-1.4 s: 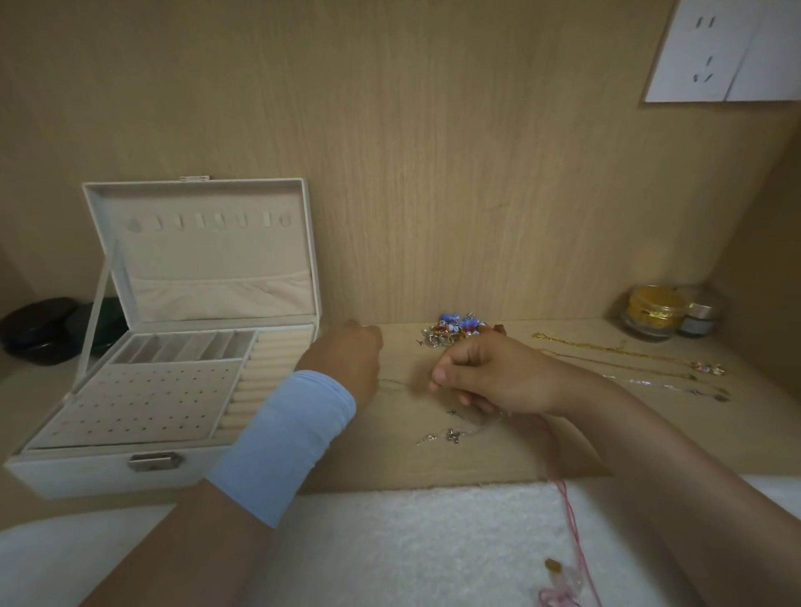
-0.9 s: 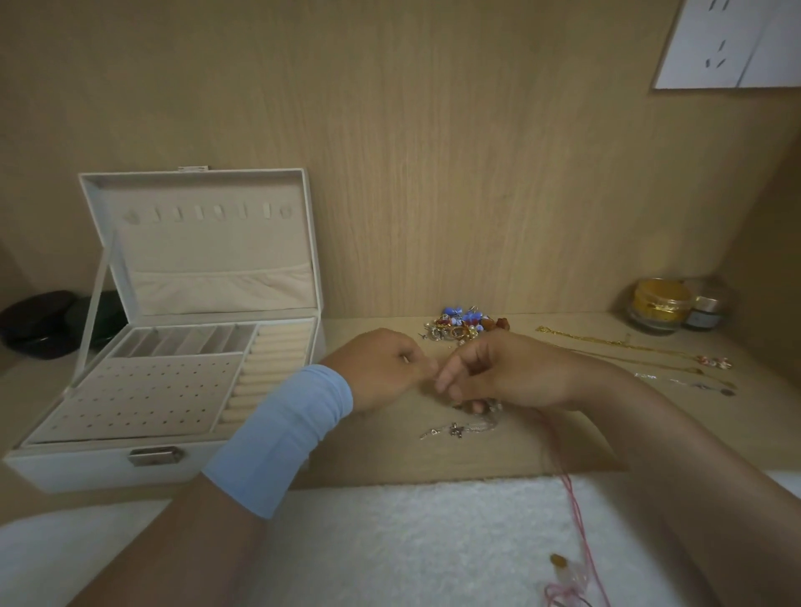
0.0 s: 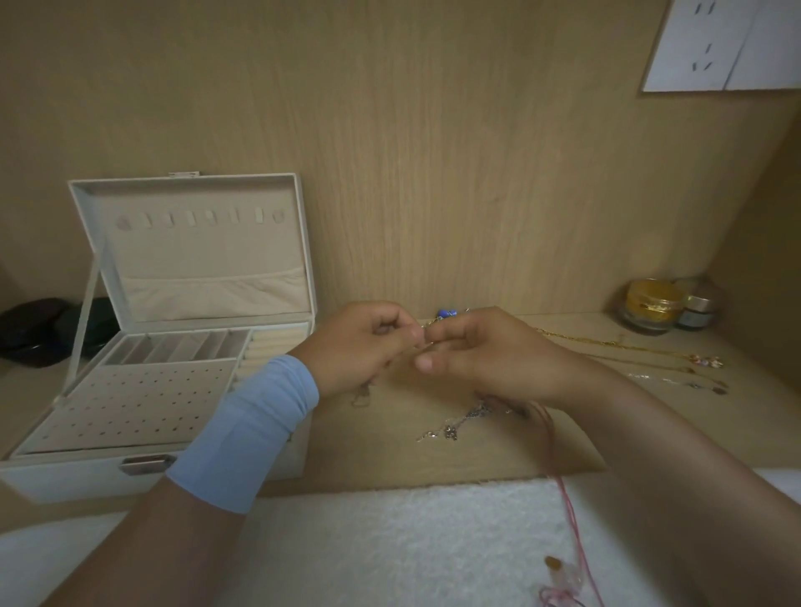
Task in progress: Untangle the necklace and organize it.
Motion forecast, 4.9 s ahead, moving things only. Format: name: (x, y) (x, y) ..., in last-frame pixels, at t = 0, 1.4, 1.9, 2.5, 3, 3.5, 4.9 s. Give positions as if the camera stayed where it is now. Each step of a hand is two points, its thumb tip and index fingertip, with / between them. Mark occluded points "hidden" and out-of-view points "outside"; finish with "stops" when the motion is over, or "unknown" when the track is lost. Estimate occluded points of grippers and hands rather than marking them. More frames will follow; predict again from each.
pink cord necklace with pendant: (562, 488) (562, 488) (562, 488) (557, 481) (564, 486) (558, 486) (530, 484)
thin silver chain with round charm: (370, 384) (706, 396) (685, 395) stops
silver chain with flower charm: (451, 431) (451, 431) (451, 431) (451, 431) (433, 420) (434, 414) (425, 396)
left hand: (420, 329)/(422, 345) (566, 381)/(572, 380) (505, 380)/(516, 378) (435, 411)/(448, 391) (465, 376)/(466, 383) (458, 350)/(458, 361) (453, 344)/(463, 332)
right hand: (420, 363)/(412, 348) (701, 390)/(720, 401) (606, 363)/(592, 362) (493, 383)/(496, 390) (484, 379)/(478, 392) (468, 376)/(466, 383) (448, 376)/(445, 377)

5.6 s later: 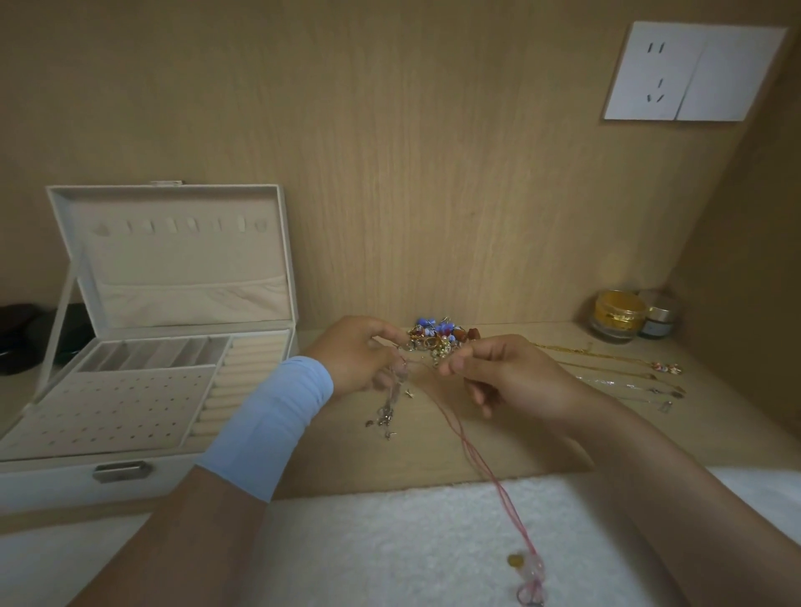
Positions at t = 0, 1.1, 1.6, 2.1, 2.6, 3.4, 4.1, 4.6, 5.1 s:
pink cord necklace with pendant: (493, 481) (491, 478) (474, 470) (483, 476) (490, 473) (484, 473) (476, 471) stops
silver chain with flower charm: (387, 408) (387, 404) (383, 402) (379, 403) (403, 406) (383, 398) (358, 378) (351, 399) (377, 396)
left hand: (394, 356)/(410, 348) (409, 336)/(421, 336) (396, 340)/(400, 334) (397, 352)/(405, 341) (410, 372)/(412, 369) (391, 359)/(398, 365) (393, 326)/(400, 338) (390, 336)/(395, 349) (389, 328)/(393, 341)
right hand: (454, 362)/(441, 376) (432, 343)/(439, 363) (400, 369)/(392, 373) (393, 394)/(383, 391) (411, 357)/(429, 383) (417, 392)/(397, 377) (408, 348)/(401, 352) (418, 325)/(410, 338) (426, 315)/(416, 329)

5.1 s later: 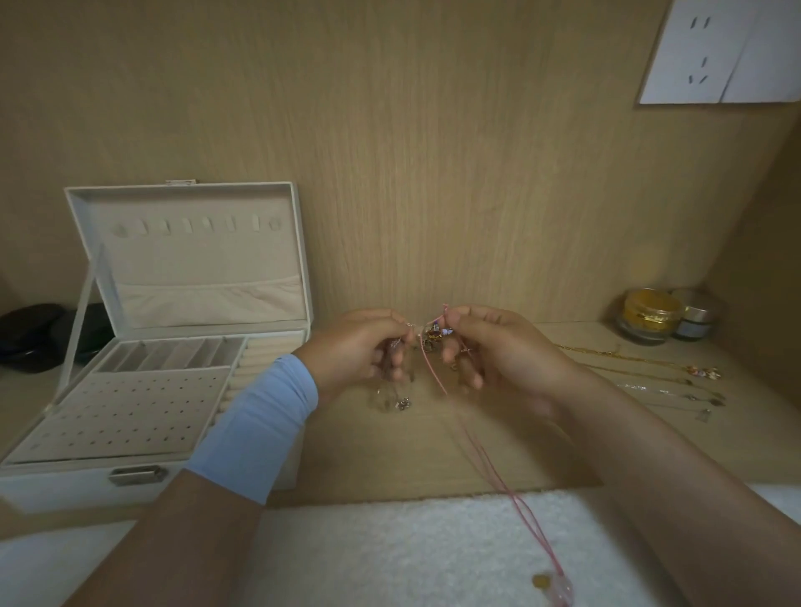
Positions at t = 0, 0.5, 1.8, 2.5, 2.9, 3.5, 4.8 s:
pink cord necklace with pendant: (496, 478) (515, 490) (517, 491) (534, 493) stops
silver chain with dark pendant: hidden (427, 380) (413, 335) (415, 348) (426, 352) (549, 341) (673, 429)
silver chain with flower charm: (393, 398) (379, 404) stops
left hand: (406, 330)/(410, 343) (402, 352)/(401, 361) (403, 306)/(404, 319) (401, 310)/(404, 327) (424, 319)/(429, 336) (511, 353)/(507, 366) (396, 372)/(412, 375)
right hand: (444, 316)/(434, 331) (475, 328)/(468, 347) (422, 384)/(414, 378) (436, 398)/(439, 395) (412, 347)/(419, 317) (617, 339)/(614, 358) (500, 393)/(483, 390)

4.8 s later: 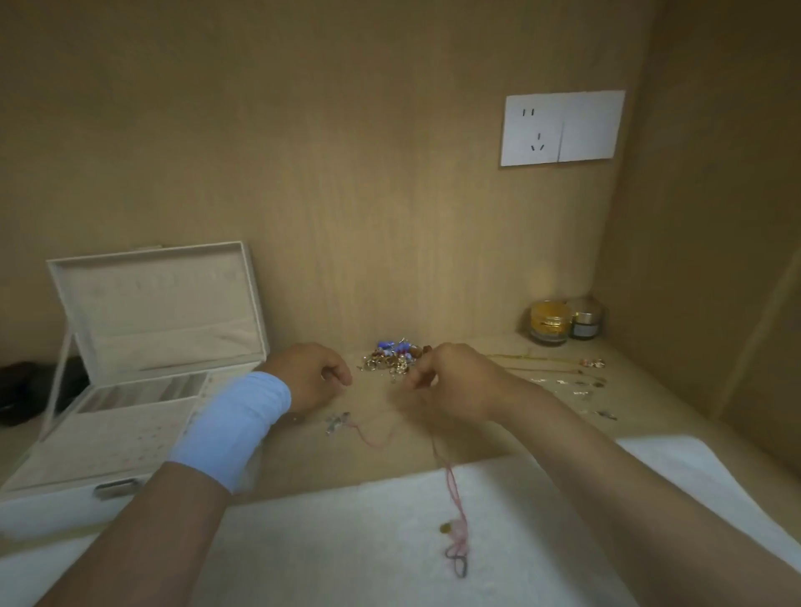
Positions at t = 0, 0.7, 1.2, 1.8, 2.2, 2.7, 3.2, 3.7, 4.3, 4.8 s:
silver chain with flower charm: (333, 423) (333, 423) (333, 417) (336, 395) (318, 415) (320, 377) (350, 415) (338, 407) (338, 407) (336, 393)
left hand: (337, 387)/(350, 387) (310, 416)/(319, 404) (311, 386)/(312, 399) (321, 350)/(321, 357) (329, 339)/(329, 346) (330, 337)/(328, 343) (341, 374)/(332, 368) (333, 377)/(336, 369) (329, 370)/(330, 373) (316, 367)/(321, 360)
right hand: (418, 392)/(406, 392) (364, 393)/(370, 402) (368, 362)/(368, 377) (391, 379)/(401, 388) (331, 406)/(311, 392) (305, 431)/(303, 422) (329, 379)/(328, 380) (336, 371)/(323, 381) (330, 378)/(325, 366) (338, 379)/(329, 376)

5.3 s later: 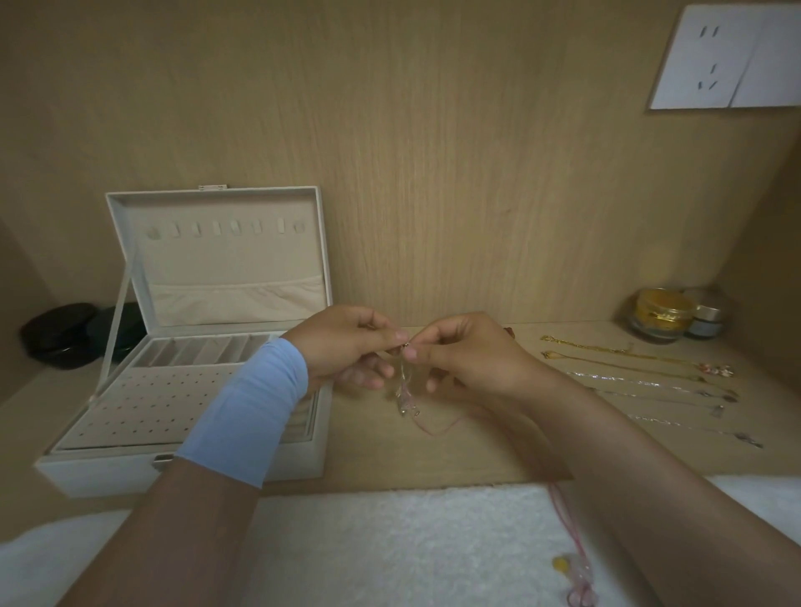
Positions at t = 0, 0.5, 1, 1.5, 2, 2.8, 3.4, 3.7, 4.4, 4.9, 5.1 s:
pink cord necklace with pendant: (551, 488) (554, 486) (552, 488) (556, 485) (566, 501) (561, 491) stops
silver chain with flower charm: (403, 382) (411, 381) (408, 350) (430, 382) (431, 399) (414, 396) (400, 400) (421, 363) (430, 356) (427, 361) (430, 366)
silver chain with star charm: hidden hidden hidden hidden hidden (462, 408) (467, 403) (460, 388) (462, 366) (449, 379) (455, 391)
left hand: (410, 337)/(404, 341) (400, 330)/(401, 336) (392, 271)/(397, 280) (429, 371)/(427, 363) (424, 395)/(418, 403) (412, 371)/(414, 385) (427, 348)/(427, 359) (423, 352)/(420, 360) (427, 356)/(431, 367) stops
right hand: (407, 352)/(408, 356) (435, 365)/(437, 383) (411, 367)/(408, 378) (448, 390)/(433, 392) (462, 397)/(448, 397) (489, 414)/(493, 412) (441, 374)/(439, 384) (439, 367)/(435, 385) (453, 332)/(453, 365) (435, 362)/(436, 369) (437, 361)/(442, 373)

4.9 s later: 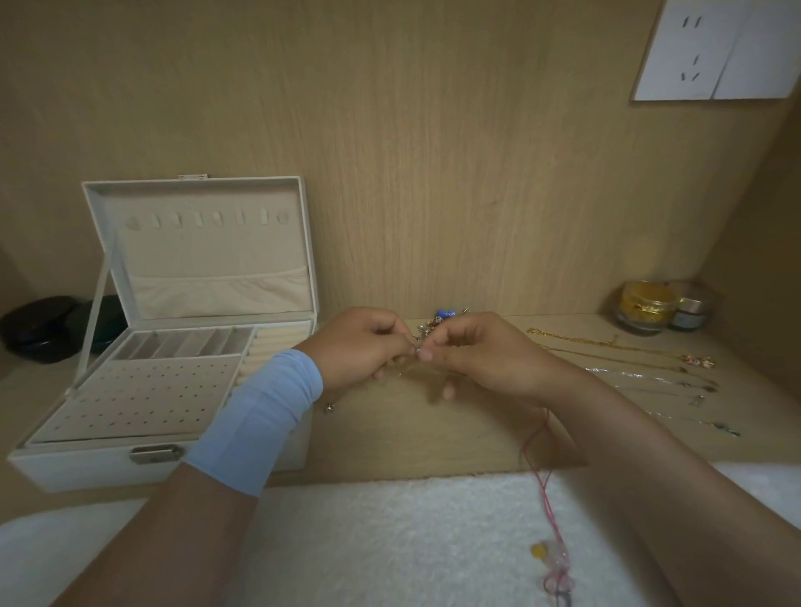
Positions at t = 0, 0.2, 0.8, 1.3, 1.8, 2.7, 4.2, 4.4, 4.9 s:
silver chain with flower charm: (411, 353) (414, 357) (407, 349) (390, 342) (368, 379) (360, 302) (406, 404) stops
silver chain with star charm: (432, 370) (438, 382) (455, 379) (437, 368) (468, 392) (438, 367) (472, 327) (436, 326) (422, 302)
left hand: (409, 345)/(412, 355) (408, 350)/(408, 359) (395, 336)/(404, 348) (375, 325)/(379, 339) (375, 296)/(390, 305) (359, 277)/(374, 288) (436, 347)/(448, 345) (447, 339)/(454, 330) (380, 263)/(395, 269)
right hand: (419, 353)/(420, 360) (420, 352)/(426, 364) (428, 340)/(443, 372) (453, 380)/(461, 392) (482, 426)/(499, 417) (438, 372)/(427, 383) (458, 313)/(452, 322) (440, 319)/(437, 331) (451, 344)/(449, 362)

